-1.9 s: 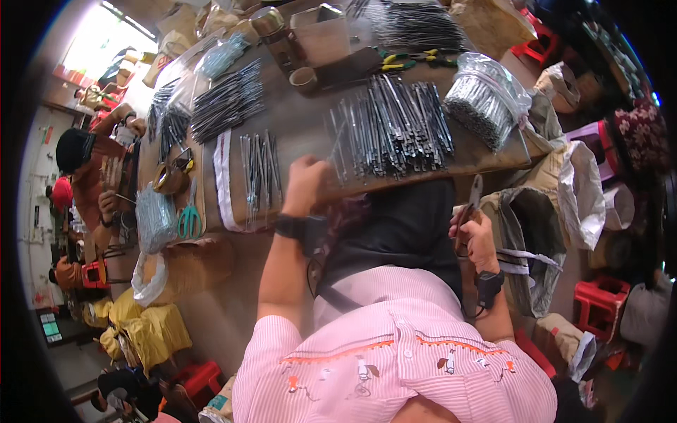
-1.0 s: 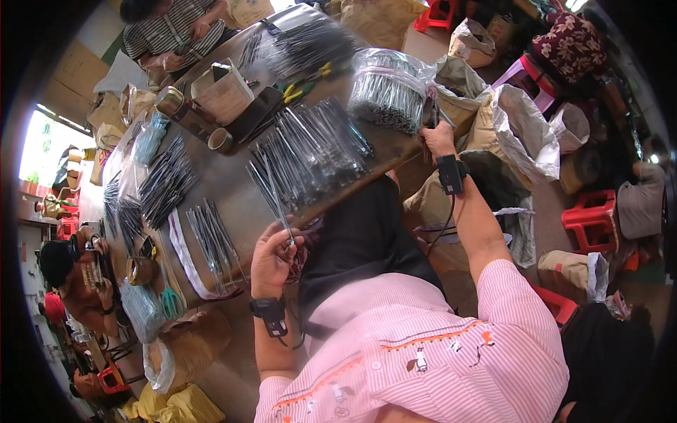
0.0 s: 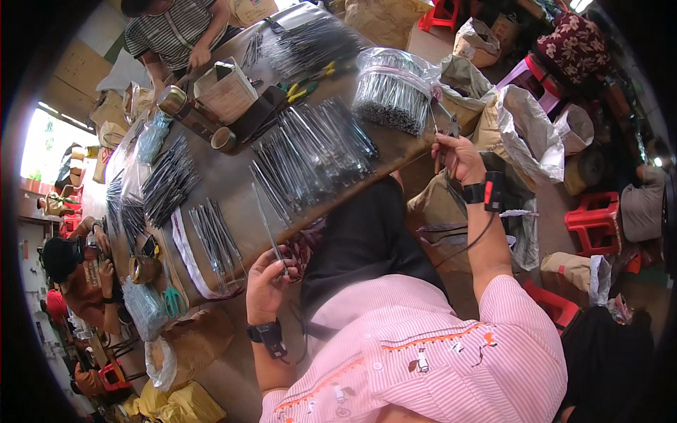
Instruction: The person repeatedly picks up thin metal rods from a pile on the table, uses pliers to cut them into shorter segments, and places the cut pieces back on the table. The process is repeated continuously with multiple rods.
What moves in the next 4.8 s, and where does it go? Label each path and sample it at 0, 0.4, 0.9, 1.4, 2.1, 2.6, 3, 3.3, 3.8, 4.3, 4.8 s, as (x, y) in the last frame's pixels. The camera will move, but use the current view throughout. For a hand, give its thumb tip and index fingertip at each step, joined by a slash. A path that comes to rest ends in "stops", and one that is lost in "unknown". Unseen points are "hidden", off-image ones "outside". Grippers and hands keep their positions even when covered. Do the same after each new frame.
brown-handled pliers: (446, 144) (439, 125) (385, 188) (371, 196) (368, 194) (377, 208) (375, 219) (364, 219) (365, 221) (363, 221) (352, 220)
flat metal rod: (269, 231) (301, 222) (325, 214) (311, 217) (332, 206) (335, 235) (379, 246) (380, 247) (386, 245) (382, 232) (330, 208)
thin silver wire rod: (435, 127) (437, 123) (360, 209) (350, 211) (351, 197) (340, 205) (341, 200) (345, 193) (349, 195) (346, 201) (325, 210)
left hand: (280, 261)/(281, 247) (305, 252)/(307, 239) (344, 244)/(337, 233) (335, 241)/(328, 232) (340, 237)/(345, 230) (334, 232)/(333, 226) (325, 231)/(328, 220) (322, 235)/(322, 222) (326, 237)/(328, 224) (330, 235)/(331, 224) (315, 249)/(305, 235)
right hand: (438, 134)/(435, 133) (438, 114)/(433, 116) (365, 199)/(367, 188) (347, 213)/(350, 201) (348, 206)/(348, 201) (370, 191)/(357, 202) (374, 249)/(358, 227) (383, 242)/(359, 212) (383, 231)/(372, 219) (380, 236)/(381, 230) (366, 238)/(364, 232)

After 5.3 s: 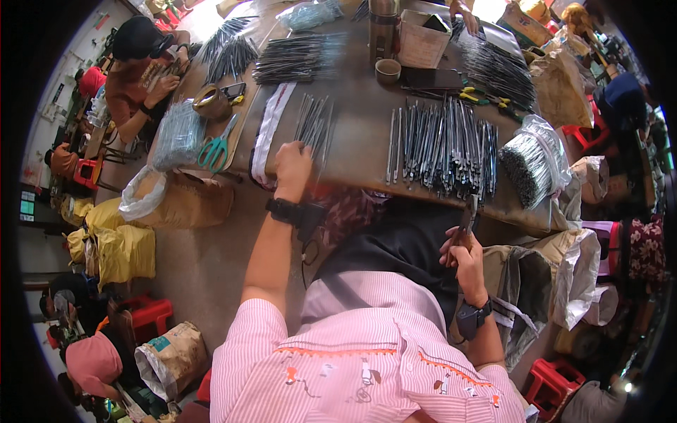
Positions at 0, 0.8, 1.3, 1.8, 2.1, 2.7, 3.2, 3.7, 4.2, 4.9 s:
brown-handled pliers: (467, 222) (508, 236) (541, 214) (538, 218) (544, 202) (503, 227) (489, 229) (487, 225) (480, 225) (461, 251)
flat metal rod: (399, 145) (389, 138) (399, 146) (377, 152) (398, 166) (452, 206) (443, 202) (452, 212) (450, 219) (458, 278)
thin silver wire rod: hidden hidden hidden (541, 202) (544, 199) (472, 227) (462, 226) (460, 227) (458, 233) (467, 220)
left hand: (311, 147)/(301, 144) (366, 163)/(362, 151) (382, 163)/(382, 162) (358, 174)/(359, 170) (380, 186)/(382, 180) (432, 238)/(434, 227) (436, 233)/(436, 223) (429, 248)/(437, 239) (445, 230)/(443, 233) (432, 231)/(443, 223)
right hand: (456, 248)/(449, 234) (508, 241)/(499, 233) (532, 207)/(532, 211) (539, 207)/(535, 208) (549, 193)/(546, 191) (485, 221)/(488, 217) (463, 226)/(468, 222) (473, 220)/(474, 210) (461, 224)/(464, 218) (449, 273)/(444, 246)

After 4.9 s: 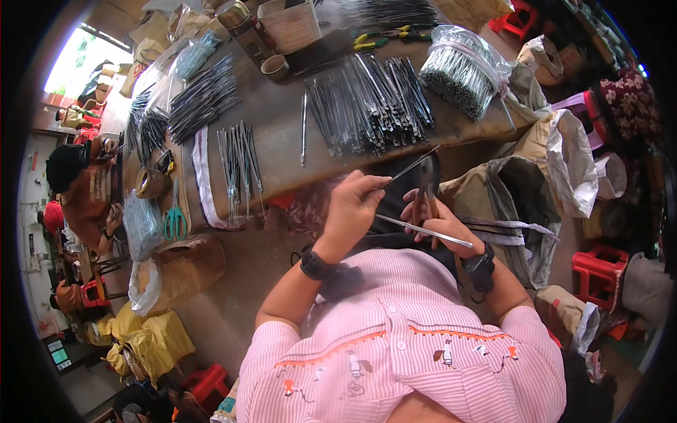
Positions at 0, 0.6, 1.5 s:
brown-handled pliers: (425, 197) (416, 193) (391, 180)
flat metal rod: (423, 231) (427, 216) (239, 156)
thin silver wire rod: (410, 166) (408, 165) (232, 157)
left hand: (381, 194)/(387, 181) (384, 192)/(389, 178) (256, 169)/(246, 168)
right hand: (423, 225)/(407, 200) (427, 214)/(422, 202) (398, 207)/(386, 194)

